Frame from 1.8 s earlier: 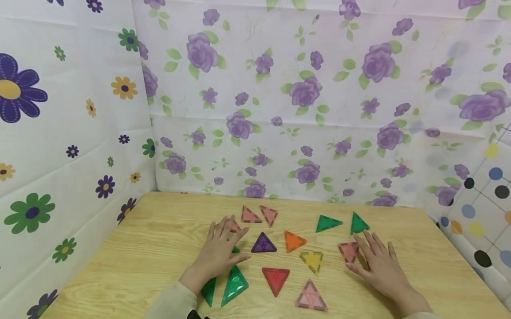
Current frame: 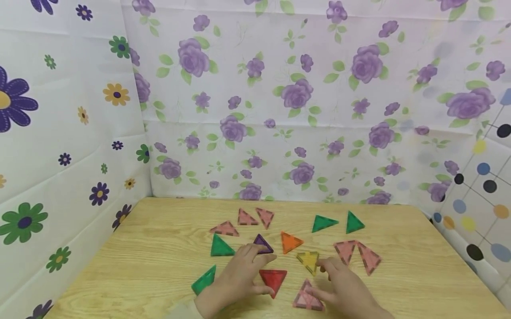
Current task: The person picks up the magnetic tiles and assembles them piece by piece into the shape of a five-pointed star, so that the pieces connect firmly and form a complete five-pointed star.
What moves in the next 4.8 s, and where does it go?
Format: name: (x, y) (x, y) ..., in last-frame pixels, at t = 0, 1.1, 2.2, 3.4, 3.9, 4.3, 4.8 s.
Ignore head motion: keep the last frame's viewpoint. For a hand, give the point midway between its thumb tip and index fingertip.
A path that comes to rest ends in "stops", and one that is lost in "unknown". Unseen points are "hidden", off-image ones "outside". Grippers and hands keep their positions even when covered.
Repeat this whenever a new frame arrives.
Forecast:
pale pink equilateral triangle tile: (307, 298) (305, 297) (291, 292) stops
left hand: (273, 271) (274, 281) stops
right hand: (305, 274) (294, 291) (283, 286) (297, 267) (305, 259) stops

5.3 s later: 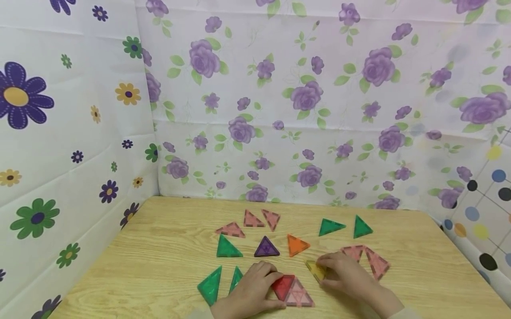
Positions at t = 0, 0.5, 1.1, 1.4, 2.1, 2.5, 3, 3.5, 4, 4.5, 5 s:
yellow triangle tile: (318, 270) (317, 276) (313, 283) stops
purple triangle tile: (266, 248) (266, 248) (266, 248) (266, 248) (266, 248) (269, 247) (269, 248) (269, 247) (272, 250) (277, 255) (281, 259)
left hand: (283, 286) (283, 286) (283, 286) (283, 286) (280, 278) (272, 261) (271, 255) (271, 257) (275, 262) (279, 267) (282, 272)
right hand: (313, 270) (312, 275) (307, 282) (304, 284) stops

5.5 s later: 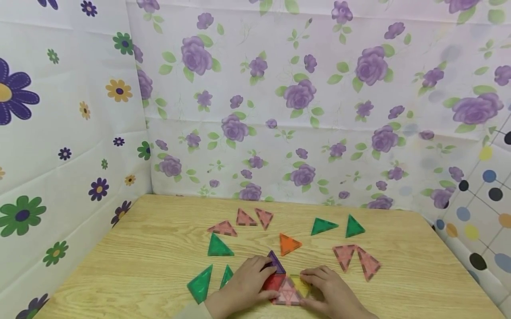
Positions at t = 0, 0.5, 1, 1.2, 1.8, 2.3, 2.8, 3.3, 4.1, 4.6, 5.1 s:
orange triangle tile: (288, 244) (288, 244) (288, 244) (288, 244) (287, 245) (287, 245) (289, 247) (292, 252) (297, 261) (296, 267) (296, 267)
right hand: (295, 285) (295, 285) (293, 273) (291, 258) (281, 241) (279, 244) (281, 246) (285, 250) (290, 259) (291, 265) (291, 265)

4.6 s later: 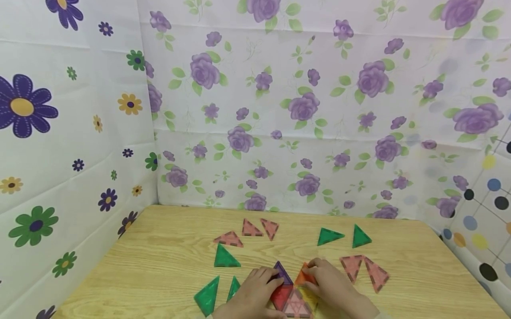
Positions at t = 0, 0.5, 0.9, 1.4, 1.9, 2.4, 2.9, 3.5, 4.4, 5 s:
pink right triangle tile: (352, 265) (352, 265) (352, 265) (352, 265) (352, 265) (352, 265) (352, 264) (354, 265) (353, 274) (348, 278)
pink right triangle tile: (377, 274) (377, 274) (377, 274) (377, 274) (377, 274) (377, 274) (374, 273) (373, 273) (363, 275) (358, 279)
left hand: (283, 292) (282, 292) (284, 289) (289, 272) (312, 267) (330, 269) (343, 269) (347, 267) (350, 274) (345, 278)
right hand: (298, 275) (298, 275) (306, 273) (324, 260) (343, 256) (359, 262) (365, 272) (363, 277) (355, 279) (350, 284)

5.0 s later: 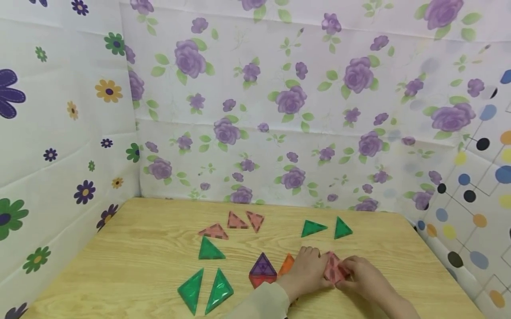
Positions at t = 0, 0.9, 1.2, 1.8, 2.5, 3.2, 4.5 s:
pink right triangle tile: (330, 269) (320, 275) stops
green right triangle tile: (311, 228) (311, 228) (311, 228) (313, 228) (313, 227) (309, 230) (309, 240)
green right triangle tile: (342, 229) (342, 229) (342, 229) (339, 227) (340, 228) (337, 229) (324, 238)
left hand: (327, 268) (319, 273) (311, 249) (306, 232) (302, 234) (303, 237) (306, 248)
right hand: (331, 274) (326, 281) (329, 263) (331, 236) (331, 230) (329, 234) (319, 244)

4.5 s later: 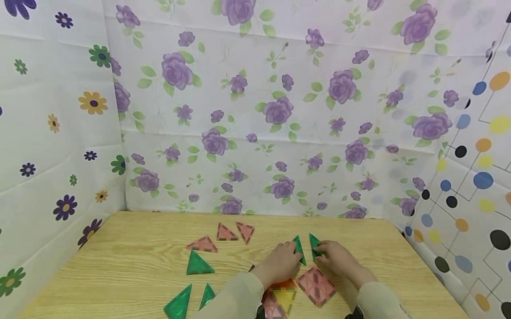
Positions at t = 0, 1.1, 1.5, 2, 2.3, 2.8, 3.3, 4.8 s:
left hand: (297, 258) (298, 259) (295, 256) (287, 242) (273, 233) (250, 227) (235, 228) (234, 234)
right hand: (310, 252) (303, 255) (302, 253) (300, 246) (293, 235) (279, 227) (265, 227) (246, 237)

